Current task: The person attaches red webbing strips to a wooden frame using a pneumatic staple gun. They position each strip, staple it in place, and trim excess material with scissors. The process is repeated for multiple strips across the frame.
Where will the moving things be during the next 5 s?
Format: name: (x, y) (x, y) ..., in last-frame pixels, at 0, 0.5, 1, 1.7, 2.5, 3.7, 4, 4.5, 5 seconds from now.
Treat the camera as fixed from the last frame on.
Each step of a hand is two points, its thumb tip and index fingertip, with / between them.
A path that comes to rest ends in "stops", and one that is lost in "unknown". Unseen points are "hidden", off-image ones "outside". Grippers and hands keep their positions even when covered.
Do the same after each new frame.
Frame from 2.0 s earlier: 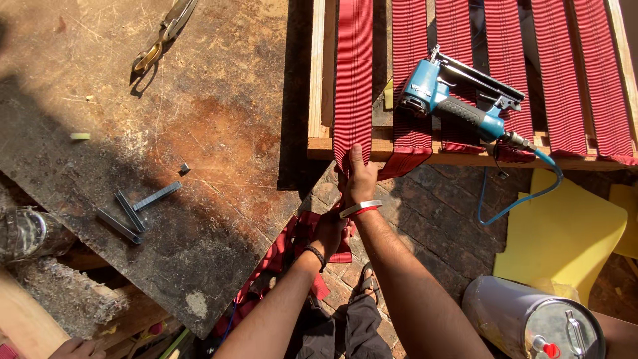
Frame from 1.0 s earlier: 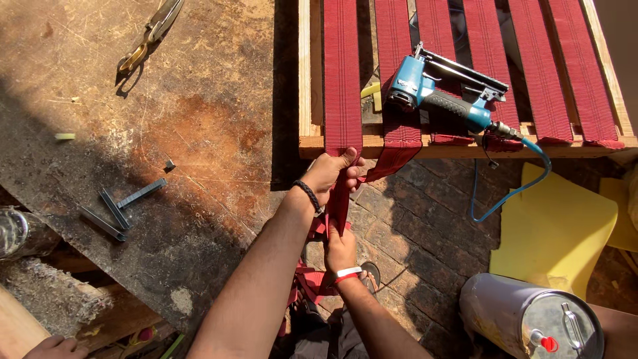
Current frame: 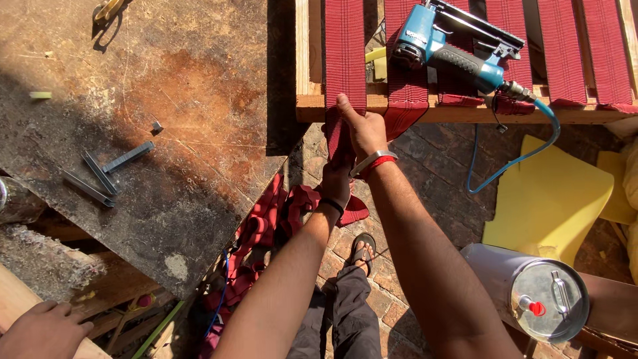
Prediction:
blue pneumatic staple gun: (451, 50) (451, 50) (451, 50) (451, 50) (451, 50) (408, 147) (402, 146) (379, 142) (366, 139)
long red webbing strip: (345, 55) (344, 47) (349, 48) (345, 30) (346, 39) (351, 38) (353, 37) (356, 40) (358, 43)
red webbing offcut: (349, 207) (324, 197) (323, 246) (325, 213) (340, 222) (316, 200) (310, 172) (314, 183) (316, 187)
left hand: (352, 149)/(356, 157) (329, 87)/(330, 102) (327, 68)/(350, 92) (357, 118)/(361, 133) (361, 137)/(361, 159) (367, 143)/(365, 164) (371, 141)/(371, 159) (370, 147)/(374, 143) (374, 155)/(377, 151)
right hand: (344, 97)/(350, 128) (340, 99)/(343, 129) (352, 159)/(344, 183) (357, 163)/(364, 153) (378, 106)/(353, 61) (396, 170)/(397, 166) (392, 172)/(394, 168) (368, 169)/(373, 161) (358, 169)/(367, 168)

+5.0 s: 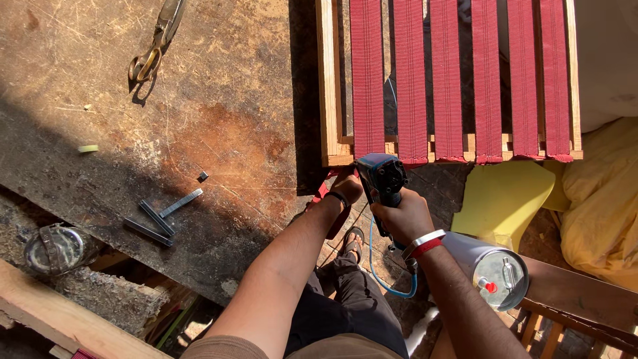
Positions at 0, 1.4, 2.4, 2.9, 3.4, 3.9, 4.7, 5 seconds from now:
blue pneumatic staple gun: (382, 187) (401, 25) (373, 26) stops
brass-handled scissors: (157, 48) (157, 48) (162, 31) (213, 80) (356, 147) (434, 166) (398, 166) (390, 164)
long red webbing strip: (367, 90) (315, 84) stops
red webbing offcut: (329, 209) (336, 199) (318, 175) (318, 175) (318, 175) (332, 179) stops
left hand: (375, 178)/(376, 173) (279, 161)/(277, 169) (194, 71)/(164, 39) (234, 92)/(234, 94) (367, 153)/(361, 150) (343, 172)/(324, 181) (338, 173)/(321, 177) (338, 174)/(316, 176)
right hand: (373, 207)/(379, 204) (392, 62)/(379, 31) (354, 108)/(345, 97) (354, 137)/(346, 138) (384, 185)/(383, 189) (459, 185)/(463, 179) (408, 177)/(423, 171) (403, 173)/(418, 167)

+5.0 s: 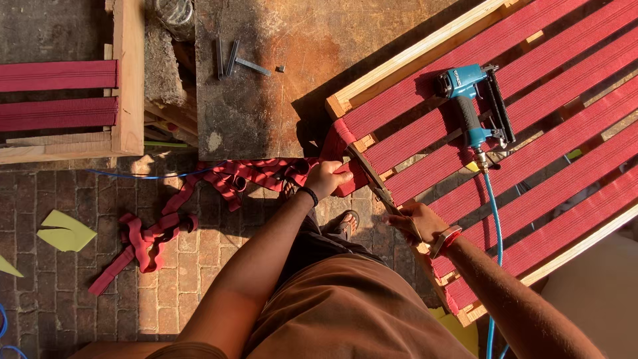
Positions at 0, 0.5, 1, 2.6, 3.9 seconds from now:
blue pneumatic staple gun: (475, 105) (475, 105) (475, 105) (475, 105) (416, 135)
brass-handled scissors: (384, 196) (386, 201) (368, 169) (266, 51) (270, 53)
red webbing offcut: (344, 177) (329, 169) (322, 172) hidden (273, 33)
left hand: (350, 175)/(337, 163) (330, 137)/(319, 132) (338, 144)/(329, 137) unknown
right hand: (385, 218)/(398, 230) (397, 229)/(406, 240) (373, 189)/(383, 202) (288, 87)/(301, 83) (399, 158)/(416, 143)

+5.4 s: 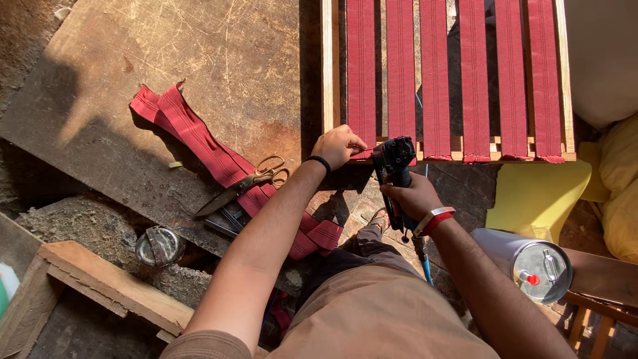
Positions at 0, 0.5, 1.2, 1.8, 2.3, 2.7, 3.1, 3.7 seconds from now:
blue pneumatic staple gun: (395, 177) (373, 174) (447, 205) (445, 194) (428, 178) (420, 175) (416, 170) (471, 197)
left hand: (357, 146)/(363, 142) (308, 129)/(311, 123) (388, 169)/(395, 156) (388, 154)/(382, 151) (387, 155)/(378, 157) (361, 131)/(361, 131) (347, 127)/(347, 125) (429, 157)/(418, 155)
right hand: (383, 188)/(387, 191) (363, 186)/(368, 186) (419, 211)/(425, 211) (417, 202)/(420, 204) (406, 190)/(409, 190) (400, 188)/(403, 190) (397, 186)/(401, 190) (448, 203)/(450, 207)

